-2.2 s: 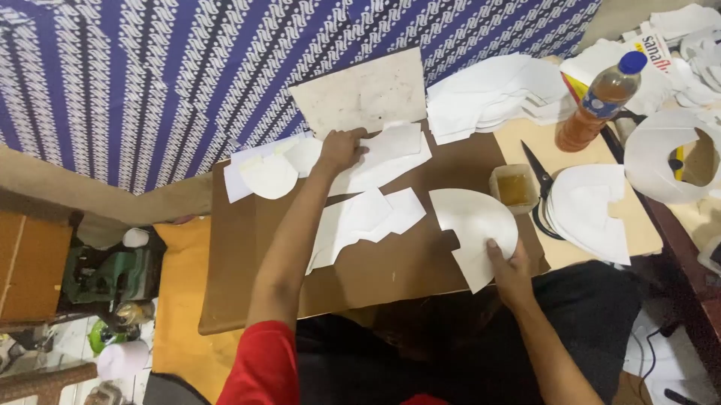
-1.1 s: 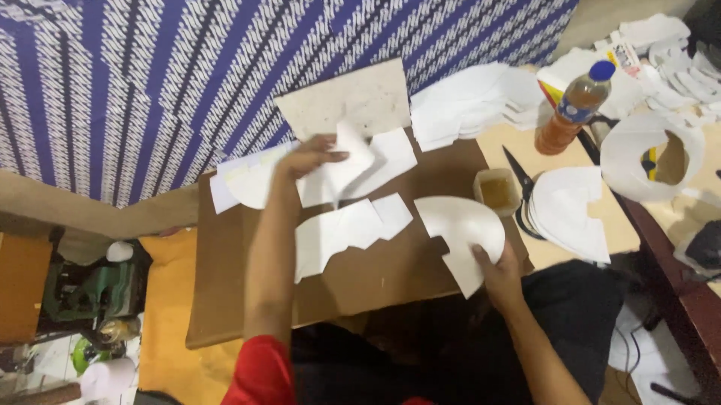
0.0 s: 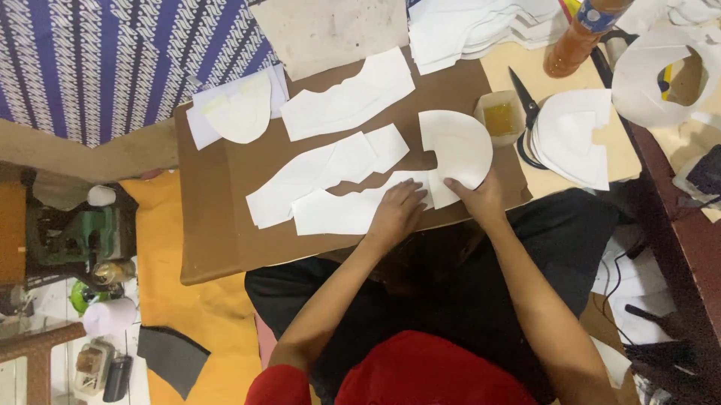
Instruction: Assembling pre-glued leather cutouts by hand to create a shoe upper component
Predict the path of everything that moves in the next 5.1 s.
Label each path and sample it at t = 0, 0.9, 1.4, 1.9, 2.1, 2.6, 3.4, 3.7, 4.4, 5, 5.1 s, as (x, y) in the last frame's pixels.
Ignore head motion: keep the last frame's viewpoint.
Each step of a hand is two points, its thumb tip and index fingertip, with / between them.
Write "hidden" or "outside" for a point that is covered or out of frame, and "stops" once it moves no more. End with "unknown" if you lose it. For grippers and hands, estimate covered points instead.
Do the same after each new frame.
left hand: (423, 206)/(426, 193) (415, 201)/(422, 191) (415, 200)/(421, 189) (411, 202)/(422, 184) (415, 204)/(428, 180) (411, 195)/(428, 178) (420, 180)/(428, 178) (426, 178)/(428, 176) (435, 201)/(430, 175) (444, 221)/(440, 205) (445, 225)/(436, 205)
right hand: (447, 183)/(476, 153) (444, 180)/(475, 151) (444, 181)/(474, 153) (445, 179)/(474, 153) (445, 181)/(474, 154) (443, 179)/(473, 153) (445, 189)/(461, 169) (444, 191)/(460, 171) (438, 197)/(458, 173) (434, 192)/(451, 196) (433, 190)/(450, 197)

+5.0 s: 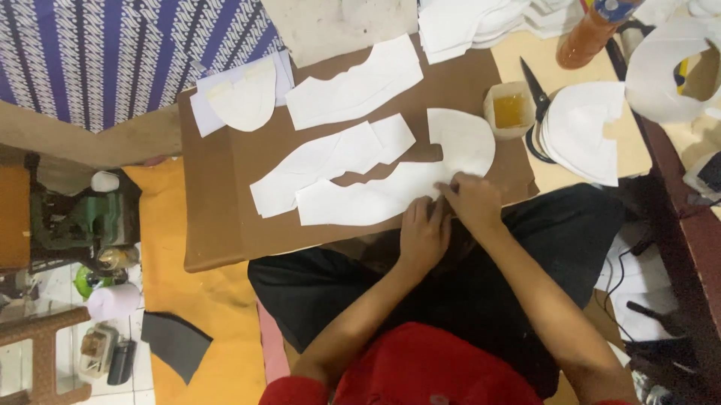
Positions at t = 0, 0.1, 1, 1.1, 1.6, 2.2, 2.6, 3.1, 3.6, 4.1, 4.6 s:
white U-shaped toe cutout: (465, 142) (465, 143) (463, 139) (464, 139) (465, 143) (466, 142) (466, 142) (466, 143) (465, 141) (466, 178) (470, 205)
long white notched cutout: (367, 202) (366, 203) (366, 205) (367, 205) (366, 204) (367, 204) (367, 204) (367, 205) (365, 205) (353, 211) (381, 219)
left hand: (448, 215)/(444, 198) (448, 219)/(440, 199) (463, 230)/(444, 209) (464, 227)/(444, 207) (434, 208)/(438, 187) (440, 202)/(435, 176) (437, 192)/(432, 168) (427, 226)/(439, 198) (438, 218)/(439, 199) (411, 193)/(407, 186) (356, 190)/(323, 197)
right hand: (439, 185)/(455, 189) (437, 184)/(454, 191) (434, 172)/(448, 178) (436, 171)/(450, 177) (444, 196)/(454, 176) (445, 191)/(453, 177) (451, 197)/(454, 177) (448, 194)/(456, 173) (468, 155)/(496, 147) (473, 178)/(488, 142) (469, 188)/(468, 183)

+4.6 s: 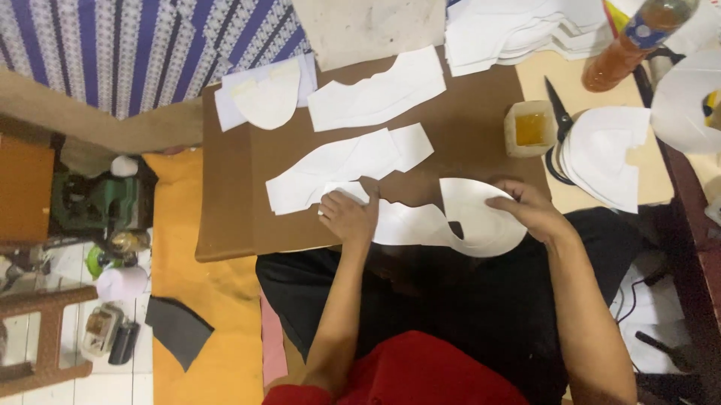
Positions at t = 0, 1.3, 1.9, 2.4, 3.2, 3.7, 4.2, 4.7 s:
white U-shaped toe cutout: (486, 217) (467, 240) (460, 235) (462, 232) (459, 234) (459, 233) (451, 237) (447, 239)
long white notched cutout: (394, 223) (435, 173) (443, 156) (450, 155) (447, 155) stops
left hand: (372, 192)/(339, 196) (428, 169)/(428, 154) (435, 186)/(444, 160) (438, 189)/(451, 166) (438, 191)/(450, 168) (438, 195)/(445, 163) (434, 200)/(441, 166) (435, 205)/(439, 169)
right hand: (486, 199)/(486, 194) (459, 226)/(467, 209) (454, 216)/(460, 221) (459, 216)/(464, 216) (458, 215)/(462, 215) (459, 215)/(460, 216) (459, 214)/(466, 210) (468, 212)/(474, 214)

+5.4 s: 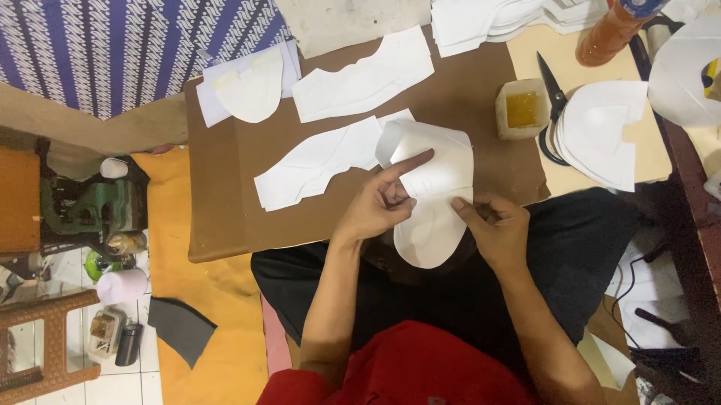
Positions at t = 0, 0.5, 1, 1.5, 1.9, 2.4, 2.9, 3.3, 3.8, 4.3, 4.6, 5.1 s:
white U-shaped toe cutout: (430, 231) (424, 235) (417, 239) (416, 236) (426, 234) (408, 194) (391, 189) stops
long white notched cutout: (424, 142) (432, 153) (440, 174) (438, 172) (453, 166) (418, 100) (422, 114) stops
left hand: (418, 199)/(418, 158) (426, 203)/(426, 160) (433, 201)/(417, 153) (419, 192)/(407, 174) (425, 193)/(406, 183) (411, 158)/(423, 143) (427, 182)/(427, 164) (437, 185)/(425, 162) (460, 197)/(453, 170) (466, 204)/(464, 172) (450, 193)/(453, 173) (454, 204)/(443, 174)
right hand: (454, 199)/(459, 201) (440, 202)/(453, 186) (436, 200)/(443, 184) (427, 198)/(437, 182) (423, 190)/(444, 168) (423, 152)/(428, 145) (445, 166)/(471, 160) (453, 170)/(470, 174) (461, 176)/(472, 176) (469, 171)/(475, 173) (462, 173)/(474, 173) (457, 175)/(475, 172)

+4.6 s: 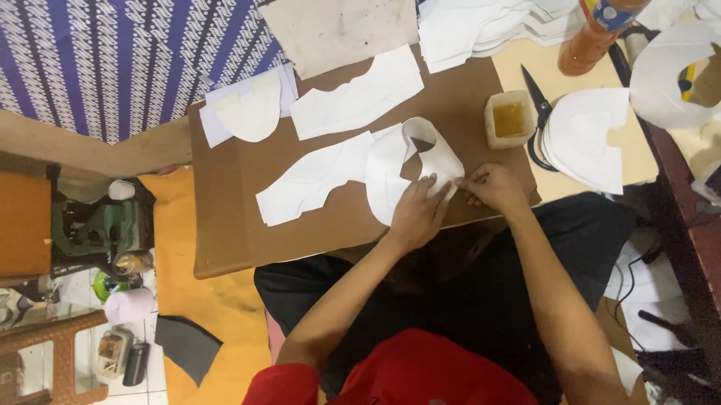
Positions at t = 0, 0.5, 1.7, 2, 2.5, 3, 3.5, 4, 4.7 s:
white U-shaped toe cutout: (390, 198) (391, 199) (420, 201) (408, 172) (427, 166) (438, 172) (435, 166) (446, 131) (688, 63)
long white notched cutout: (419, 128) (418, 130) (429, 146) (435, 267) (418, 302) (427, 283) (446, 285) (483, 217) (693, 133)
left hand: (447, 202)/(449, 184) (451, 213)/(440, 185) (438, 161)/(426, 142) (403, 243)/(431, 231) (387, 190)/(396, 204) (399, 222)/(407, 201) (406, 214)/(412, 193) (448, 160)/(470, 155) (673, 59)/(676, 44)
right hand: (457, 183)/(469, 183) (453, 185)/(471, 182) (468, 184)/(454, 192) (480, 182)/(457, 185) (457, 236)/(436, 209) (460, 221)/(455, 193) (450, 208)/(478, 151) (534, 195)/(530, 195) outside

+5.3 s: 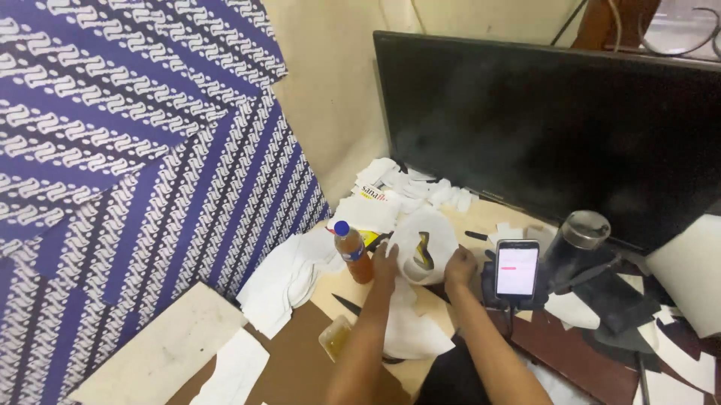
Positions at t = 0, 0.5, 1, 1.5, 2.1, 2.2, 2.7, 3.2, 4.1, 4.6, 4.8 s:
long white notched cutout: (232, 373) (232, 373) (232, 373) (232, 373) (232, 373) (232, 373) (232, 373) (221, 393) outside outside outside
left hand: (395, 242)/(383, 242) (381, 242)/(380, 240) (406, 252)/(397, 250) outside/(299, 400) outside outside outside (222, 401)/(217, 389) outside outside outside
right hand: (459, 247)/(458, 246) (459, 250)/(461, 247) (432, 252)/(436, 237) (347, 330)/(348, 320) outside outside outside outside (270, 394)/outside outside/(296, 402) outside/(316, 399)

